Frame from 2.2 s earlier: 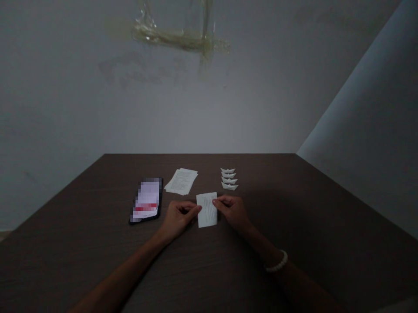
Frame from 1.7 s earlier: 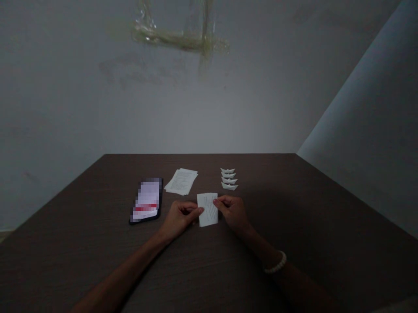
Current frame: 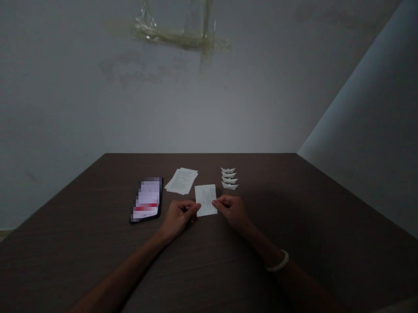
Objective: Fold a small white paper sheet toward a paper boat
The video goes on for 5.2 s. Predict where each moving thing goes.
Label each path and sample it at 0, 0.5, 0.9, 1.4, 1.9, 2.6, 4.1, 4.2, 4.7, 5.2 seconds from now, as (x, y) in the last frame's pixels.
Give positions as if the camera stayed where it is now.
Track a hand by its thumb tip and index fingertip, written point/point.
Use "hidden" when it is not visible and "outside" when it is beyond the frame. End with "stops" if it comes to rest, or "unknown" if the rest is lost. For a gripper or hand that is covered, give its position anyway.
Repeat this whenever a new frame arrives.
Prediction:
small white paper sheet: (206, 200) (205, 199) (205, 206) (213, 217) (215, 217) (213, 216) (216, 215) (216, 216) (217, 215) (220, 214)
left hand: (202, 204)/(197, 219) (201, 203)/(196, 218) (198, 203)/(197, 198) (205, 217)/(209, 216) (208, 224)/(207, 222) (207, 226)/(203, 224) (212, 233)/(213, 223) stops
right hand: (212, 202)/(212, 206) (211, 204)/(212, 208) (214, 207)/(212, 211) (218, 207)/(216, 208) (218, 206)/(218, 206) (219, 204)/(218, 205) (214, 205)/(216, 204) (216, 204)/(217, 203) (224, 202)/(222, 202) (230, 200)/(228, 199)

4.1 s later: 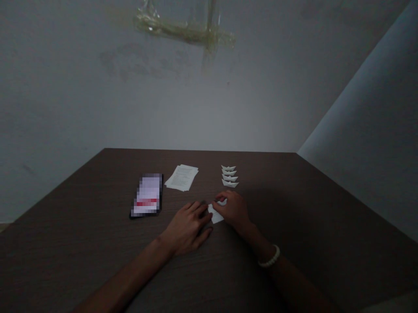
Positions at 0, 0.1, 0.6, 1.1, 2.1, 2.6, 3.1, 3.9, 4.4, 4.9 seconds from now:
small white paper sheet: (216, 212) (216, 213) (218, 212) (220, 211) (207, 213) (207, 213) (207, 213) (210, 213) (214, 214) (214, 216)
left hand: (212, 230)/(213, 220) (212, 229)/(214, 219) (212, 229)/(214, 219) (211, 229)/(213, 219) (205, 217)/(202, 207) (205, 216)/(202, 206) (205, 217)/(202, 206) (205, 216)/(205, 206) (205, 221)/(205, 218) (206, 221)/(214, 207)
right hand: (215, 202)/(217, 201) (216, 201)/(217, 201) (224, 199)/(222, 199) (230, 197)/(228, 196) (217, 211)/(215, 210) (217, 212)/(211, 204) (215, 213)/(205, 199) (224, 213)/(221, 215) (219, 204)/(219, 205) (216, 203)/(217, 203)

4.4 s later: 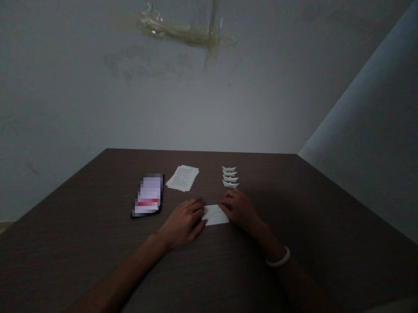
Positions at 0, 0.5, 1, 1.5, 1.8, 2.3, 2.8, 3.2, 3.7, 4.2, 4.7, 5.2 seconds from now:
left hand: (206, 221)/(205, 218) (207, 221)/(214, 208) (202, 219)/(200, 218) (204, 220)/(202, 219) (203, 219)/(201, 220) (203, 218)/(201, 219) (206, 220)/(201, 214) (207, 222)/(205, 208) (207, 222)/(205, 208) (205, 222)/(206, 212) (205, 222)/(207, 210) (204, 221)/(208, 217)
right hand: (220, 204)/(219, 206) (217, 204)/(217, 203) (217, 203)/(218, 203) (208, 206)/(212, 203) (208, 206)/(212, 202) (226, 199)/(225, 199) (219, 206)/(217, 203) (214, 220)/(216, 205) (215, 222)/(218, 206) (213, 222)/(217, 209) (214, 222)/(218, 208) (213, 224)/(216, 212)

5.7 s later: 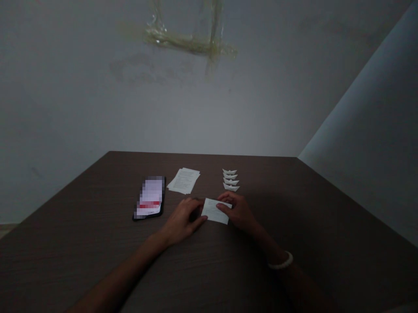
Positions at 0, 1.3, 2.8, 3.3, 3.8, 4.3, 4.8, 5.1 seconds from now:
small white paper sheet: (216, 210) (211, 214) (210, 216) (211, 216) (209, 219) stops
left hand: (205, 218)/(207, 207) (207, 226)/(209, 228) (206, 221)/(207, 202) (208, 222)/(211, 206) (210, 235)/(212, 208) (209, 228)/(212, 217) (208, 228)/(212, 220) (209, 227)/(214, 221)
right hand: (217, 206)/(218, 202) (223, 212)/(216, 210) (217, 210)/(219, 209) (218, 207)/(218, 206) (217, 210)/(216, 211) (217, 210)/(217, 213) (215, 215)/(215, 214) (215, 217)/(215, 215)

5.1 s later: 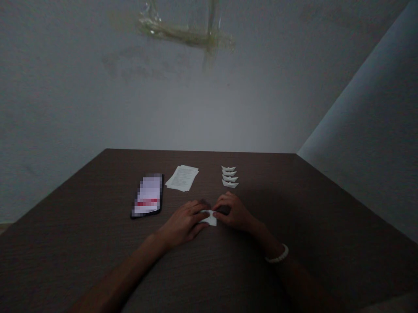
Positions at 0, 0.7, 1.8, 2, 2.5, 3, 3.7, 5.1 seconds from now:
right hand: (214, 214)/(214, 212) (214, 219)/(214, 213) (214, 222)/(214, 213) (214, 222)/(214, 213) (214, 224)/(214, 214) (213, 227)/(214, 214) (214, 221)/(214, 215) (212, 218)/(214, 217)

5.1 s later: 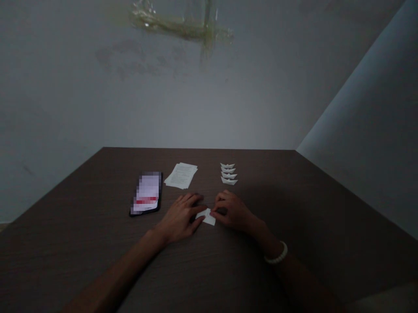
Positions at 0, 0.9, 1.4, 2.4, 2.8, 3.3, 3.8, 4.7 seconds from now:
left hand: (204, 218)/(209, 210) (203, 216)/(207, 211) (203, 216)/(206, 212) (203, 217)/(206, 211) (202, 216)/(206, 212) (202, 216)/(206, 211) (199, 209)/(203, 209) (203, 217)/(208, 215)
right hand: (212, 215)/(213, 214) (212, 216)/(208, 210) (214, 216)/(212, 214) (213, 213)/(208, 211) (216, 213)/(217, 216) (220, 214)/(222, 218) (213, 218)/(210, 217) (214, 215)/(210, 215)

